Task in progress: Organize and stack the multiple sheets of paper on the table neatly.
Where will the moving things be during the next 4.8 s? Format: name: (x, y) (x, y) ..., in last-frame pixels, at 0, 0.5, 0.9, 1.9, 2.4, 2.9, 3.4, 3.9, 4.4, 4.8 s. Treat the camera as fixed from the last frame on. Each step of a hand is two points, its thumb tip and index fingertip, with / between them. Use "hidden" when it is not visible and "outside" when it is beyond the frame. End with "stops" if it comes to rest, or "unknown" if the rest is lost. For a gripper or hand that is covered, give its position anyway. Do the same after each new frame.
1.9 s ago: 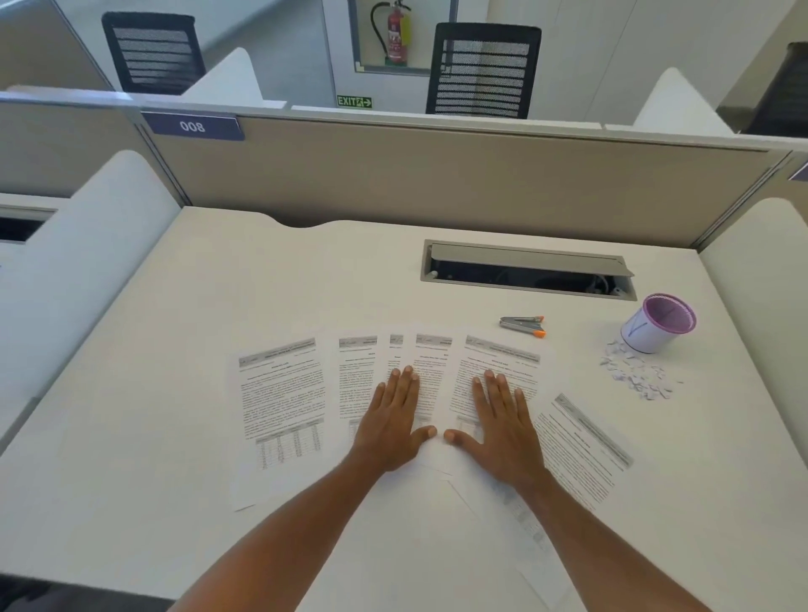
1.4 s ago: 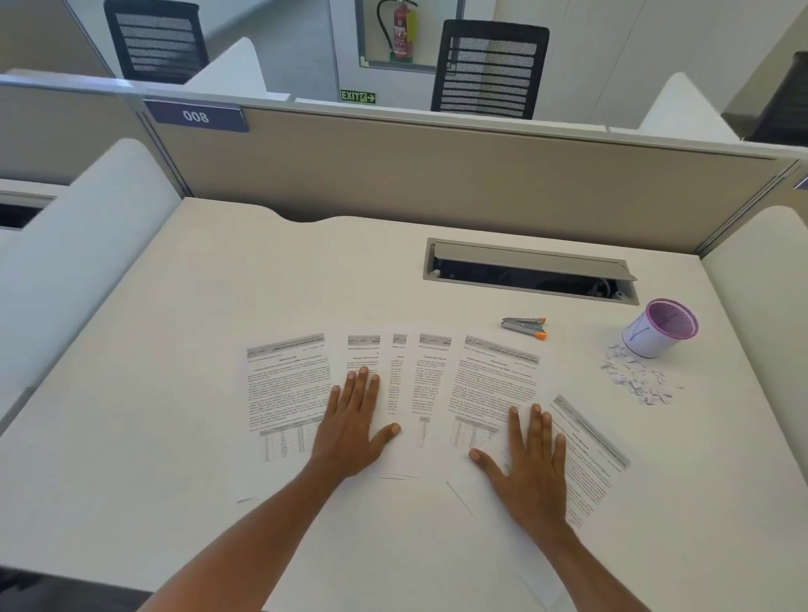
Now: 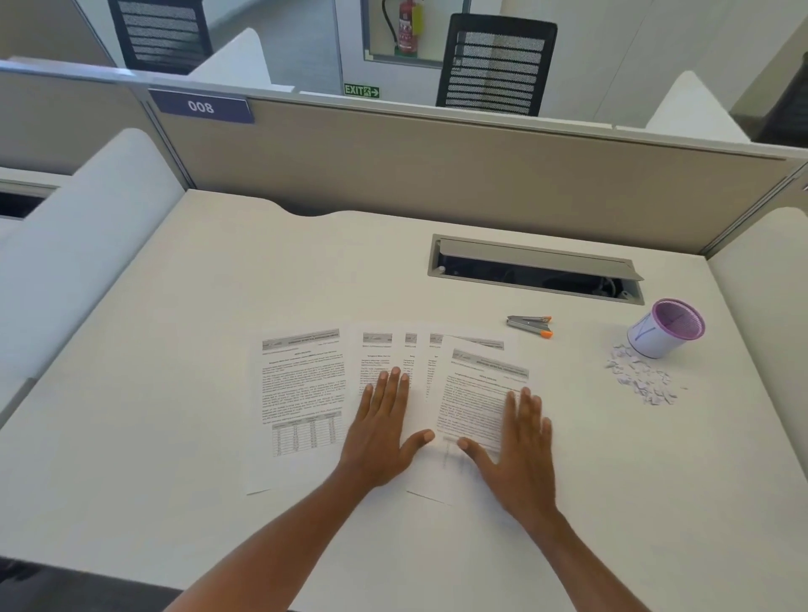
stack of printed paper sheets: (472, 423) (447, 424) (450, 423) (455, 424) (482, 422) (506, 359) (513, 386) (513, 391) (510, 388) (513, 378)
left hand: (430, 429)/(401, 376) (454, 453)/(420, 389) (451, 450)/(421, 392) (447, 448)/(419, 390) (441, 392)/(398, 353) (453, 341)/(448, 319) (467, 371)/(463, 342) (465, 374)/(466, 351) (462, 372)/(462, 348) (458, 364)/(459, 348)
right hand: (466, 439)/(516, 394) (447, 436)/(497, 399) (466, 424)/(516, 402) (483, 424)/(483, 411) (516, 425)/(518, 405) (538, 385)/(548, 361) (530, 401)/(545, 374) (527, 406)/(543, 378) (517, 405)/(532, 378) (519, 407)/(533, 382)

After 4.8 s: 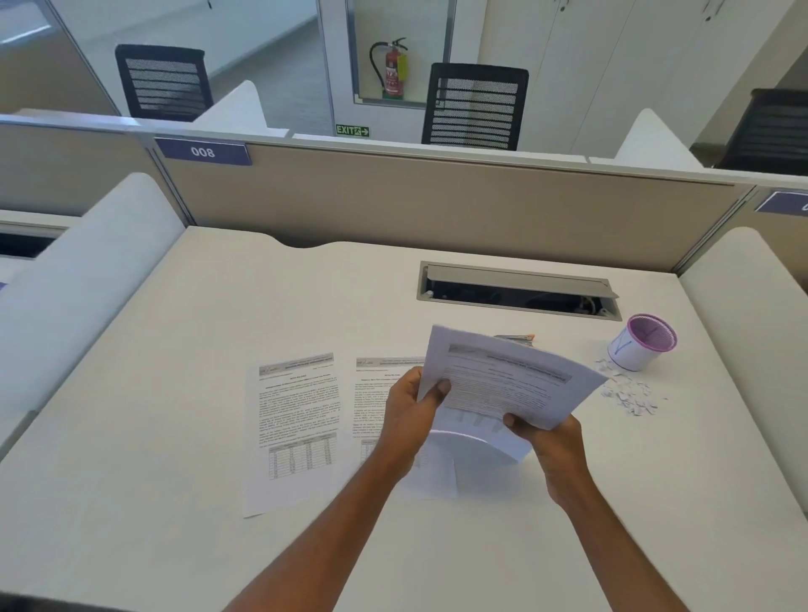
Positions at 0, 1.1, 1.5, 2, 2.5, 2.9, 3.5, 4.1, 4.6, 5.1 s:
stack of printed paper sheets: (497, 391) (448, 441) (448, 443) (450, 443) (449, 441) (449, 441) (450, 427) (464, 386) stops
printed paper sheet: (299, 421) (342, 425) (377, 428) hidden hidden hidden hidden hidden hidden hidden
printed paper sheet: (396, 421) (380, 425) (394, 427) hidden hidden hidden hidden hidden hidden hidden
left hand: (445, 379)/(446, 365) (374, 438)/(333, 410) (402, 449)/(366, 413) (422, 459)/(396, 421) (418, 458)/(400, 419) (418, 458)/(402, 420) (397, 434)/(374, 404) (407, 370)/(412, 349) (416, 385)/(418, 359) (411, 385)/(420, 362)
right hand: (505, 419)/(517, 395) (479, 454)/(491, 449) (482, 453)/(492, 450) (488, 450)/(495, 450) (477, 442)/(490, 437) (481, 437)/(490, 426) (484, 438)/(484, 417) (497, 407)/(501, 386) (488, 409)/(498, 381) (487, 409)/(497, 384)

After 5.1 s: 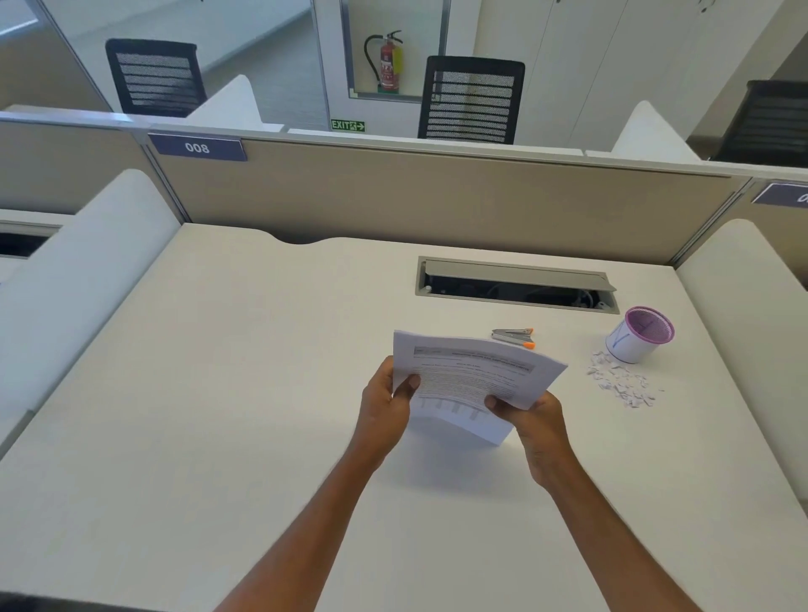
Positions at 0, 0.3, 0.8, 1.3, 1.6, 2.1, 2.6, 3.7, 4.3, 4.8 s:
stack of printed paper sheets: (462, 385) (464, 381) (461, 382) (455, 388) (428, 396) (444, 403) (444, 391) (441, 405) (433, 410) (428, 427)
left hand: (410, 379)/(418, 356) (409, 377)/(416, 354) (409, 383)/(413, 359) (394, 386)/(404, 375) (383, 377)/(388, 382) (363, 400)/(364, 402) (372, 380)/(373, 372) (373, 407)/(375, 391) (366, 407)/(365, 396) (359, 408)/(332, 388)
right hand: (485, 402)/(496, 377) (485, 400)/(498, 373) (480, 406)/(491, 378) (495, 397)/(509, 368) (483, 378)/(489, 339) (503, 377)/(496, 364) (514, 389)/(517, 366) (488, 422)/(498, 402) (499, 408)/(499, 393) (501, 409)/(493, 396)

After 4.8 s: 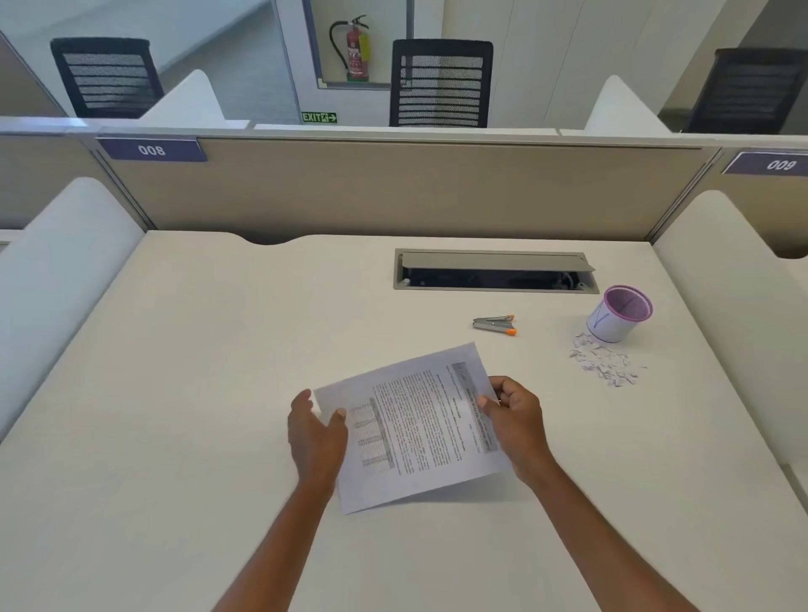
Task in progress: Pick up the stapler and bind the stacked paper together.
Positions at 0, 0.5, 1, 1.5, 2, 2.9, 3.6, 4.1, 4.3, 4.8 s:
stack of printed paper sheets: (412, 424) (408, 437) (401, 434) (399, 441) stops
grey and orange stapler: (495, 324) (495, 324) (495, 324) (488, 324) (485, 339) (459, 349) (453, 348) (443, 346) stops
left hand: (340, 411)/(311, 392) (438, 363)/(436, 361) (424, 360)/(420, 377) (420, 364)/(415, 380) (420, 366)/(414, 383) (424, 369)/(424, 384) (422, 367)/(426, 379) (440, 360)/(426, 372) (435, 362)/(420, 373) (434, 362)/(423, 371)
right hand: (484, 400)/(475, 388) (476, 401)/(465, 392) (465, 378)/(463, 372) (496, 340)/(489, 328) (493, 348)/(490, 345) (459, 349)/(458, 343) (451, 350)/(453, 344) (443, 350)/(446, 346) stops

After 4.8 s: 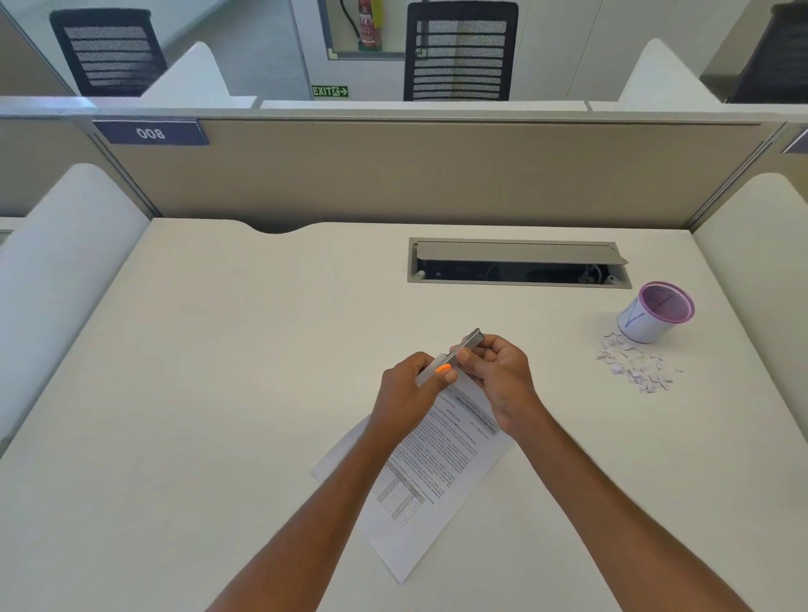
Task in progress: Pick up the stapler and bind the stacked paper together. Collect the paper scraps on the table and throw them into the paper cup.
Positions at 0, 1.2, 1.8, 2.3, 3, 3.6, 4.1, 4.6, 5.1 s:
stack of printed paper sheets: (418, 459) (421, 464) (418, 462) (417, 453) (421, 441) (418, 402) (427, 411) (445, 420) (460, 440)
grey and orange stapler: (460, 351) (477, 316) (479, 318) (486, 317) stops
left hand: (452, 370)/(439, 378) (422, 368)/(423, 374) (412, 368)/(414, 373) (405, 362)/(413, 369) (401, 331)/(400, 349) (383, 339)/(403, 342) (390, 346)/(415, 348) (405, 352)/(428, 352) (400, 338)/(401, 322)
right hand: (458, 354)/(462, 347) (474, 325)/(472, 314) (490, 321)/(479, 319) (438, 368)/(442, 365) (439, 376)/(440, 386) (429, 369)/(426, 347) (438, 382)/(429, 345) (451, 392)/(449, 352) (511, 380)/(489, 361)

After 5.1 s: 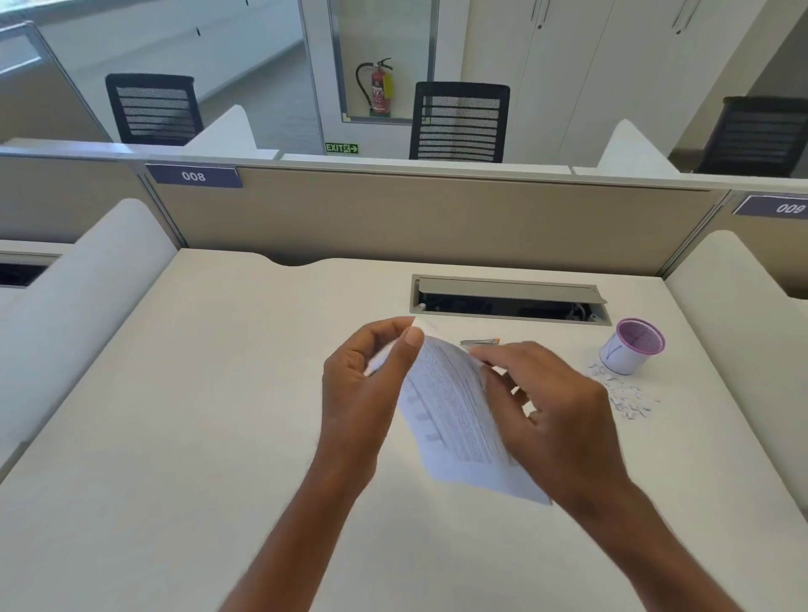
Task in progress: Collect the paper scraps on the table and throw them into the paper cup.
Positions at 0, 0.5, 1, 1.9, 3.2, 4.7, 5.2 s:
stack of printed paper sheets: (457, 416) (459, 415) (402, 346) (379, 345) (368, 318) (379, 322) (379, 322)
left hand: (411, 333)/(412, 323) (397, 385)/(392, 396) (366, 345)/(372, 334) (331, 370)/(333, 356) (336, 317)/(321, 316) (549, 365)/(550, 339) (601, 402)/(605, 371)
right hand: (497, 368)/(480, 353) (498, 341)/(487, 325) (471, 353)/(470, 344) (422, 369)/(418, 363) (402, 361)/(409, 363) (572, 353)/(592, 344) (617, 403)/(657, 394)

